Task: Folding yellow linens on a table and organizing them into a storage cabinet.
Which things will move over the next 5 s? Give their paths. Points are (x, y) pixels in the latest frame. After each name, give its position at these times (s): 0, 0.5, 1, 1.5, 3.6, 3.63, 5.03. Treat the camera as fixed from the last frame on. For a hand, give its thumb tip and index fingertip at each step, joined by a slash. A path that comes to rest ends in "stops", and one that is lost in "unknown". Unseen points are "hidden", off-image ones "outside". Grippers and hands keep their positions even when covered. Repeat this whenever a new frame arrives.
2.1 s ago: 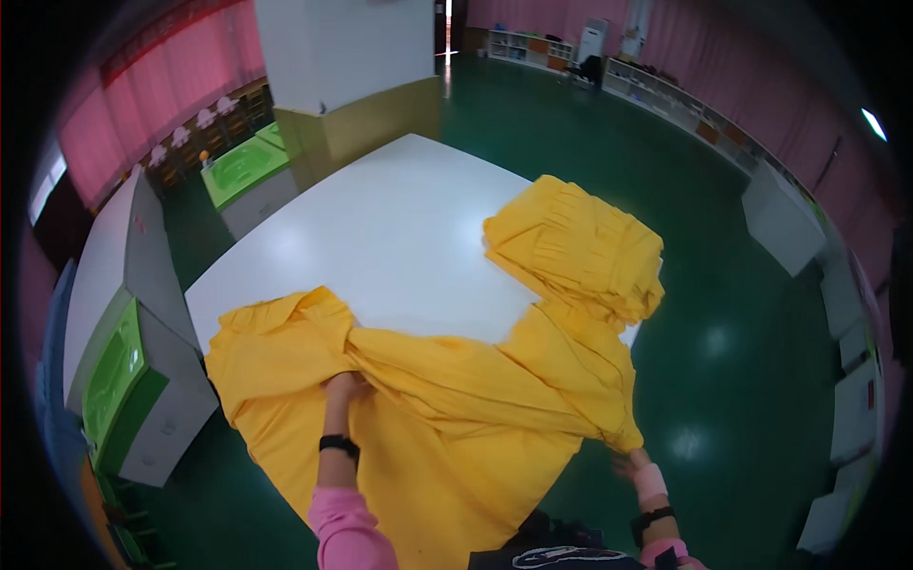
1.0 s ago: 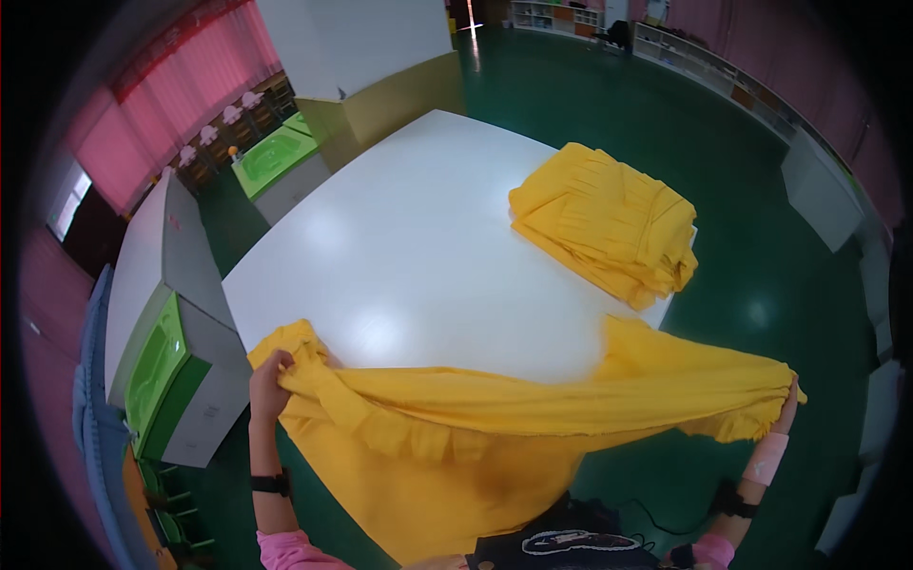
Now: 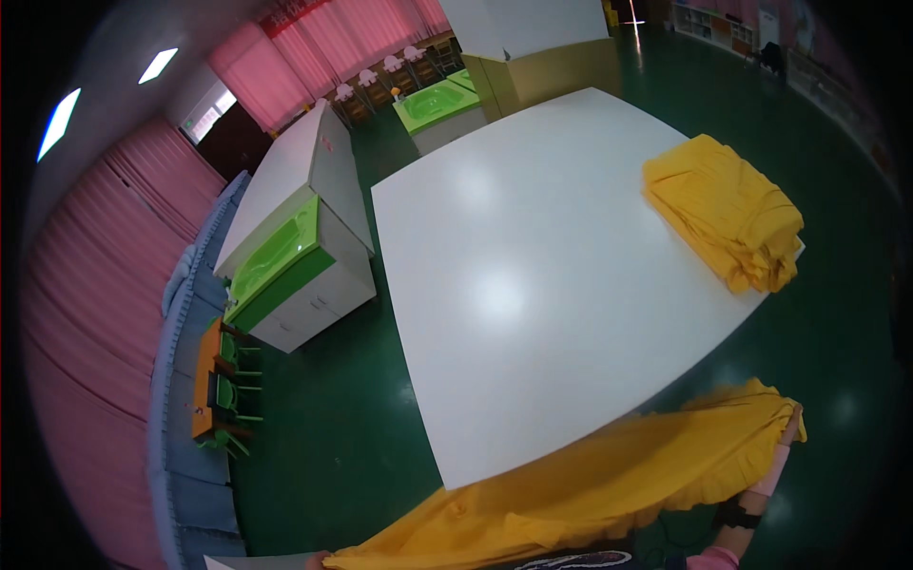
yellow ruffled linen sheet: (585, 492) outside outside (439, 210) (538, 350) (536, 324) (526, 286)
left hand: (335, 560)/(335, 558) outside (252, 543)/(256, 550) (79, 227)/(80, 211) (339, 346)/(343, 343) (329, 312)/(334, 309) (462, 360)/(454, 344)

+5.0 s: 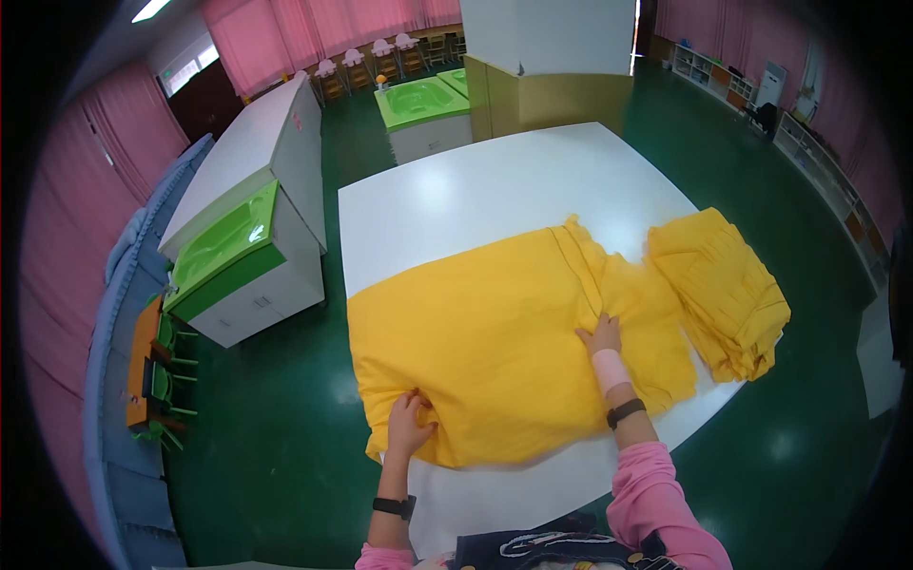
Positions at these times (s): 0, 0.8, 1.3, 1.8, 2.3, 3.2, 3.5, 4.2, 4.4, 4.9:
yellow ruffled linen sheet: (506, 342) (558, 354) (607, 373) (525, 392) (543, 378) (508, 389) (511, 387) (658, 452) (704, 429) (764, 236)
left hand: (433, 424)/(425, 406) (483, 411)/(475, 382) (630, 384)/(624, 350) (457, 488)/(461, 469) (472, 477)/(469, 445) (428, 486)/(430, 482) (437, 414)/(434, 414) (605, 485)/(592, 464) (651, 444)/(634, 424) (768, 238)/(749, 221)
right hand: (581, 331)/(609, 312) (827, 201)/(824, 202) (734, 24)/(737, 11) (606, 371)/(609, 350) (699, 383)/(700, 375) (624, 370)/(632, 364) (574, 378)/(578, 373) (715, 438)/(697, 419) (754, 382)/(734, 366) (811, 208)/(796, 195)

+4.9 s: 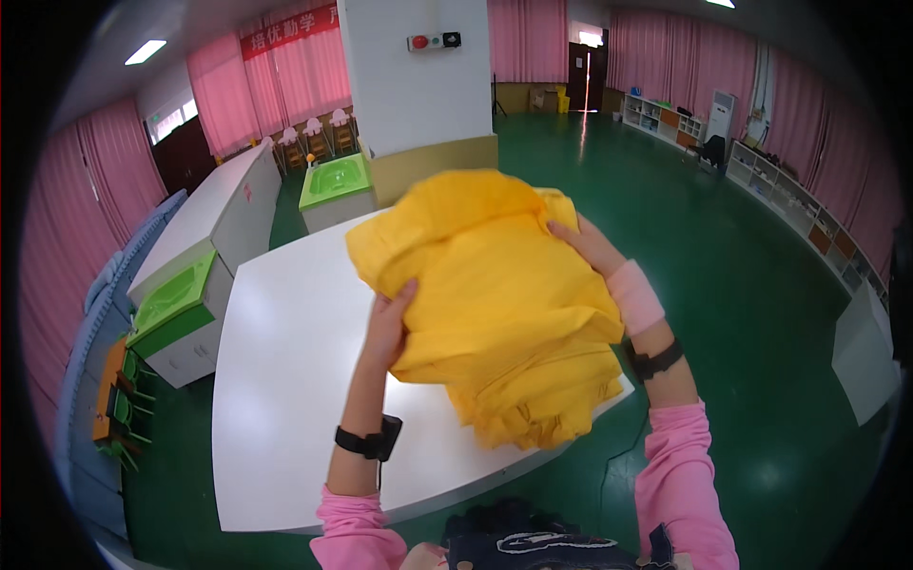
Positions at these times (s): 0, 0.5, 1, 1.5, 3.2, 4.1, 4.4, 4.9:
yellow ruffled linen sheet: (485, 278) (517, 338) (511, 332) stops
left hand: (413, 282)/(415, 268) (462, 389)/(448, 380) (491, 535)/(484, 528) outside unknown
right hand: (551, 223)/(542, 214) (570, 341)/(574, 327) (568, 330)/(574, 320) (477, 530)/(458, 519) unknown

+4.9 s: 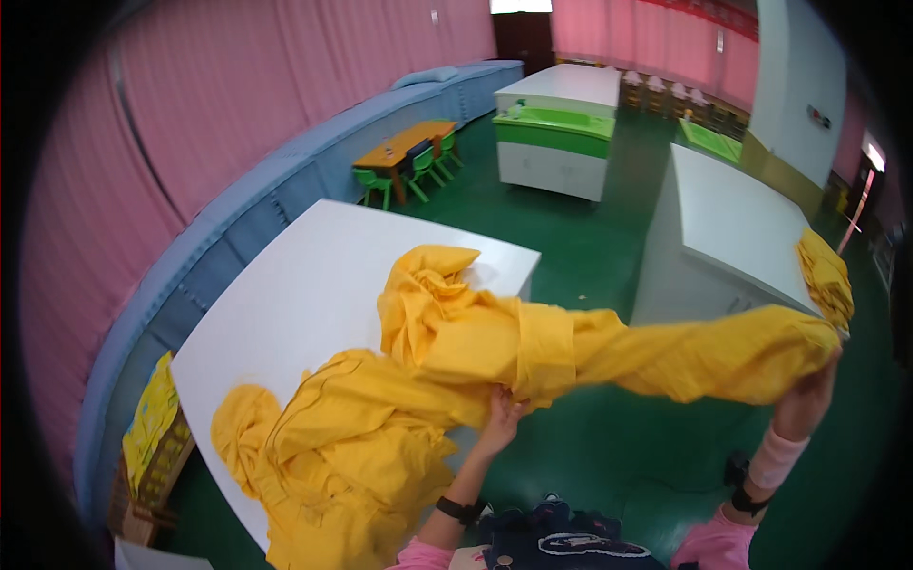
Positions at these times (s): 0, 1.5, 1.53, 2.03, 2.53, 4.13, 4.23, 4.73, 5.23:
yellow ruffled linen sheet: (571, 346) (747, 448) (746, 447) (711, 399) (767, 335) (735, 278) (733, 277) (733, 276) (744, 260)
left hand: (517, 405)/(511, 386) (629, 256)/(644, 262) (625, 251)/(639, 256) (557, 169)/(565, 164) (593, 114)/(594, 110) (584, 179)/(579, 178) (595, 186)/(590, 179) (665, 220)/(663, 210) (652, 185)/(650, 181)

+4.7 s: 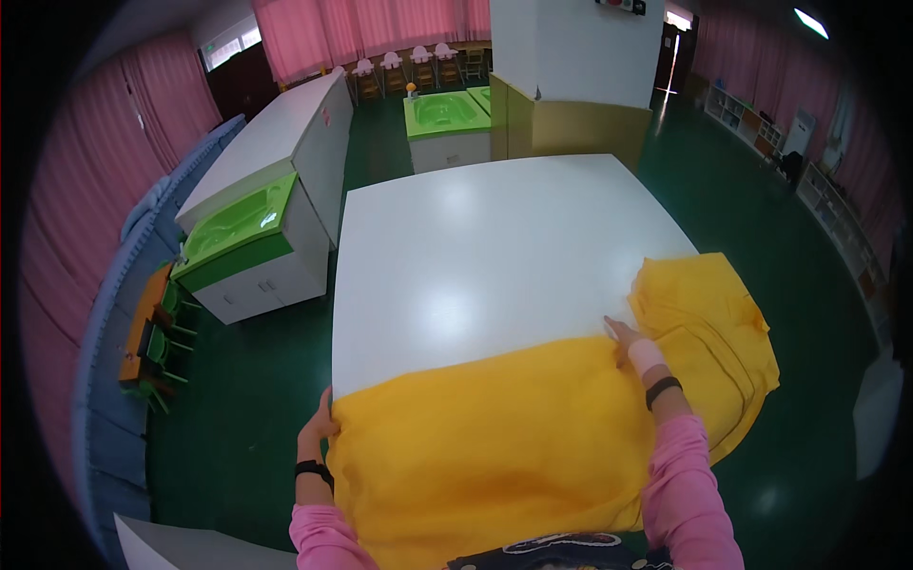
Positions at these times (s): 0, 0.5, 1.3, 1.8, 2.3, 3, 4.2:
yellow ruffled linen sheet: (499, 442) (503, 445) (500, 329) (529, 390) (599, 342) (522, 369) (519, 404)
left hand: (336, 425)/(330, 396) (273, 411)/(270, 398) (303, 441)/(298, 424) (447, 483)/(415, 442) (620, 431)/(616, 388) (486, 484)/(490, 468) (472, 506)/(450, 468)
right hand: (617, 361)/(606, 318) (653, 314)/(653, 306) (712, 369)/(714, 356) (737, 343)/(729, 335) (576, 230)/(540, 197) (638, 435)/(660, 411) (637, 412)/(647, 399)

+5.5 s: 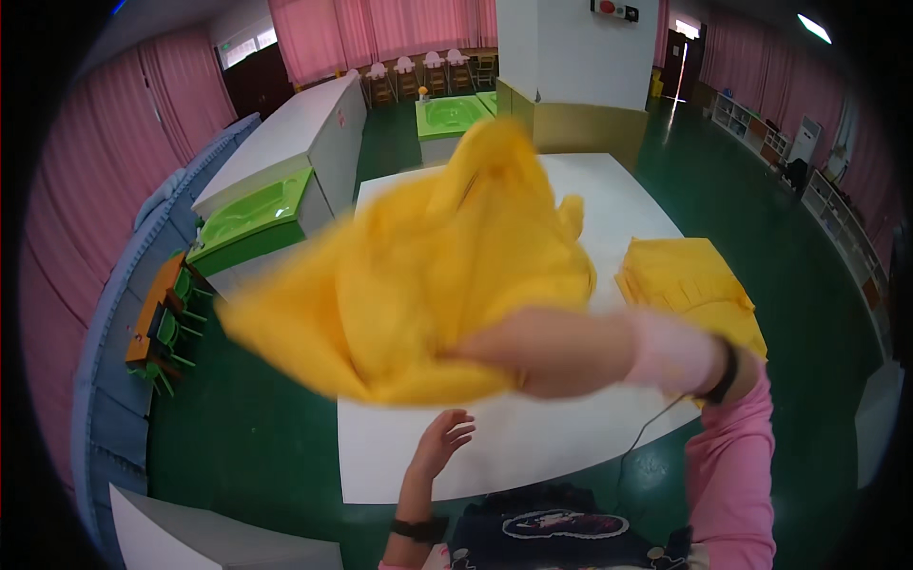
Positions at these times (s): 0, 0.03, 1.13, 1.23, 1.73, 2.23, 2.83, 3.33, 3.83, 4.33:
yellow ruffled linen sheet: (435, 278) (450, 304) (526, 369) (517, 363) (623, 275) (724, 303) (706, 306) (706, 306) hidden hidden
left hand: (452, 415)/(468, 413) (450, 417)/(466, 414) (486, 418)/(480, 414) (493, 410)/(484, 399) (588, 342)/(575, 317) (723, 382)/(716, 379) (636, 524)/(619, 523) outside outside unknown
right hand: (510, 372)/(461, 356) (512, 396)/(461, 386) (576, 370)/(572, 367) (561, 377)/(554, 372) (665, 240)/(649, 225) (741, 295)/(740, 283) (767, 337)/(768, 326) outside outside unknown

